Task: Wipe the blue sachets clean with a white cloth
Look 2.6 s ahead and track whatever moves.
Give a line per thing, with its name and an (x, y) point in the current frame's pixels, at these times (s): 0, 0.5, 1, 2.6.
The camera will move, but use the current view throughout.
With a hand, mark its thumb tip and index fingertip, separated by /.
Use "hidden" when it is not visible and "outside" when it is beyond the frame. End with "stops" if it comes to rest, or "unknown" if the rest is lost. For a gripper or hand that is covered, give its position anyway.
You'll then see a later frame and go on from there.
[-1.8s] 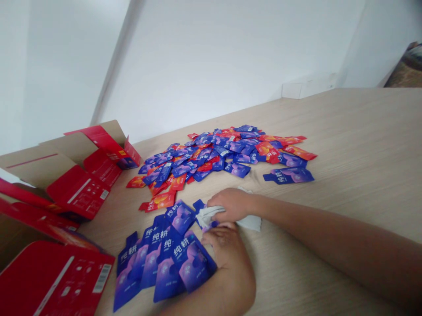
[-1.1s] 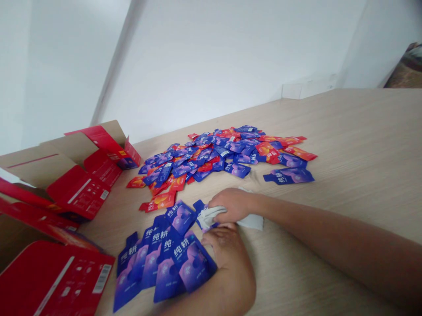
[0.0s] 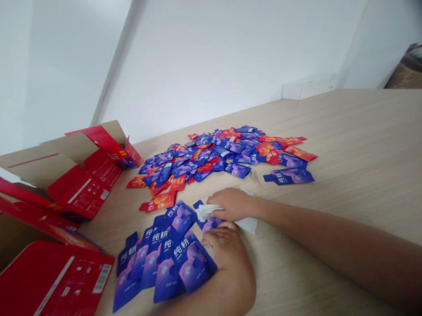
white cloth: (226, 213) (226, 214) (229, 217) (251, 192)
left hand: (221, 235)/(216, 230) (225, 237)/(220, 229) (224, 235)/(217, 228) (208, 248)/(216, 237)
right hand: (213, 217)/(211, 209) (214, 219)/(214, 213) (215, 224)/(217, 218) (210, 219)/(202, 203)

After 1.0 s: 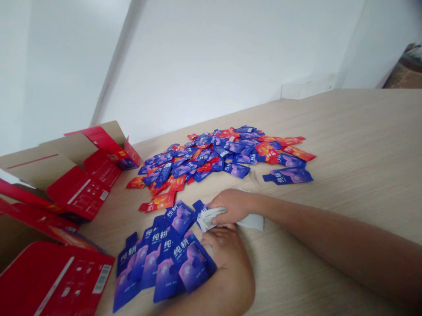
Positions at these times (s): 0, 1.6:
white cloth: (228, 217) (250, 192)
left hand: (224, 235)/(217, 228) (208, 248)/(215, 237)
right hand: (214, 224)/(216, 218) (210, 219)/(201, 203)

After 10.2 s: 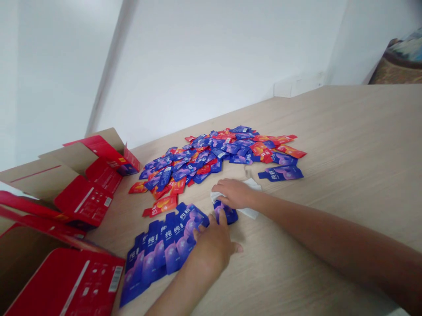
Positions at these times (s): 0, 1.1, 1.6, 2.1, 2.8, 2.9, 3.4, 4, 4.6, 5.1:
white cloth: (239, 197) (237, 197) (237, 197) (235, 201) stops
right hand: (220, 199)/(214, 194) (218, 201)/(212, 198) (218, 196)/(214, 192) (216, 207)/(211, 202) (217, 206)/(211, 202) (216, 204)/(212, 199) (218, 207)/(211, 202) (218, 209)/(211, 205) stops

